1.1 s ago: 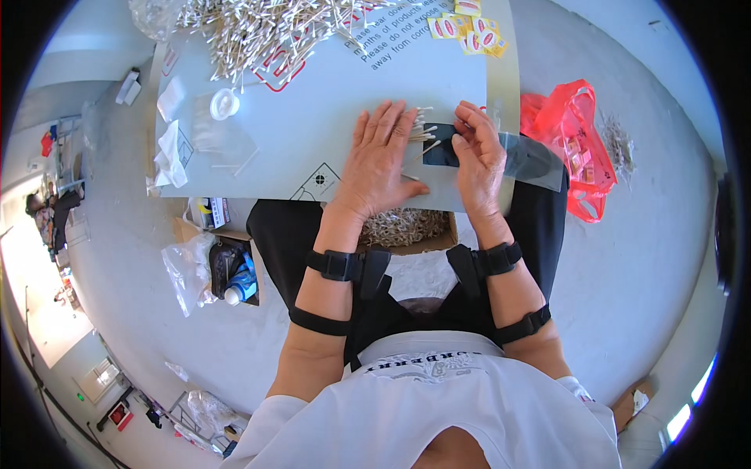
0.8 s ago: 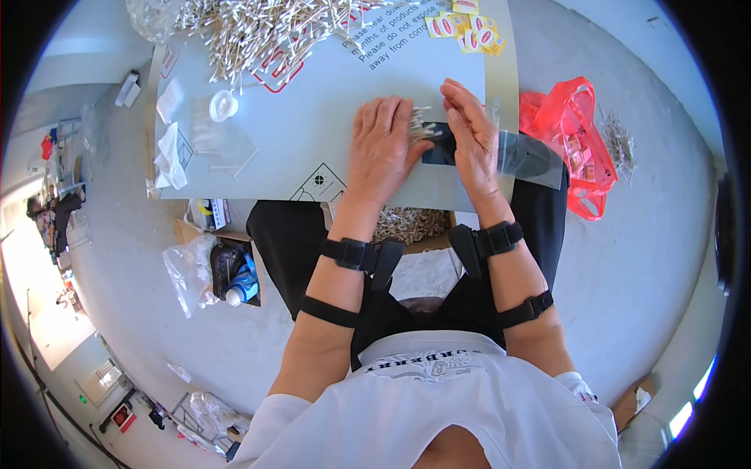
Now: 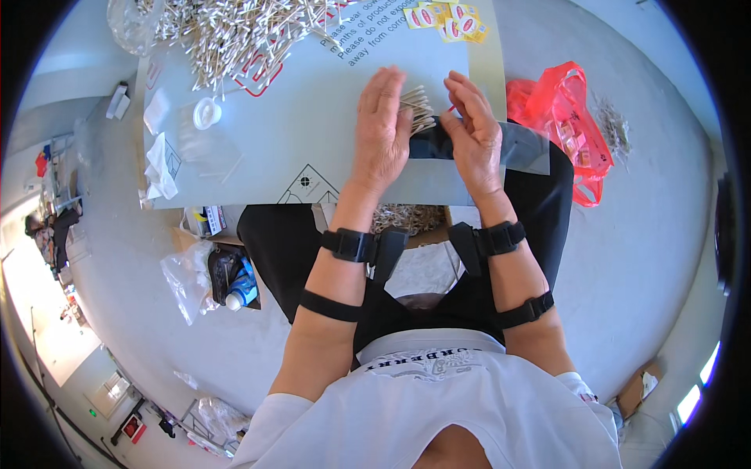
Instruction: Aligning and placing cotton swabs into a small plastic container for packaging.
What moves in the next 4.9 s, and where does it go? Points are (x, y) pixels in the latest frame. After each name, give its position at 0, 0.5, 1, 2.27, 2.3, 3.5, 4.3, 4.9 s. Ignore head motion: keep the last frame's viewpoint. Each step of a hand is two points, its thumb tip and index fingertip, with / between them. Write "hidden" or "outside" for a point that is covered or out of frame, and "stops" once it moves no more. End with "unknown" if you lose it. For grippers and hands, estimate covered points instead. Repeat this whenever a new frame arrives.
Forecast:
small bunch of cotton swabs: (413, 111) (409, 113) (405, 112) (435, 124) (435, 124) (444, 137) stops
left hand: (405, 106)/(398, 72) (396, 97)/(399, 87) (404, 147)/(402, 142) (407, 101)/(385, 72) (404, 98)/(385, 71) (454, 132)/(426, 84) (458, 183)/(449, 119) (450, 180)/(429, 118)
right hand: (445, 113)/(445, 86) (452, 111)/(453, 98) (453, 102)/(449, 93) (472, 100)/(464, 79) (472, 100)/(464, 81) (491, 121)/(478, 96) (482, 132)/(479, 109) (462, 147)/(466, 141)

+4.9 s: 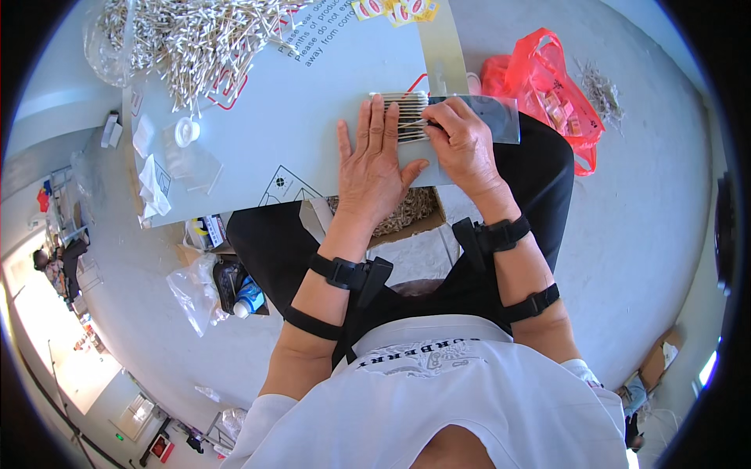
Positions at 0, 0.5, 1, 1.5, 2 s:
right hand: (427, 127)/(430, 121) (428, 127)/(431, 127) (431, 115)/(433, 106) (436, 103)/(435, 78) (433, 141)/(423, 102)

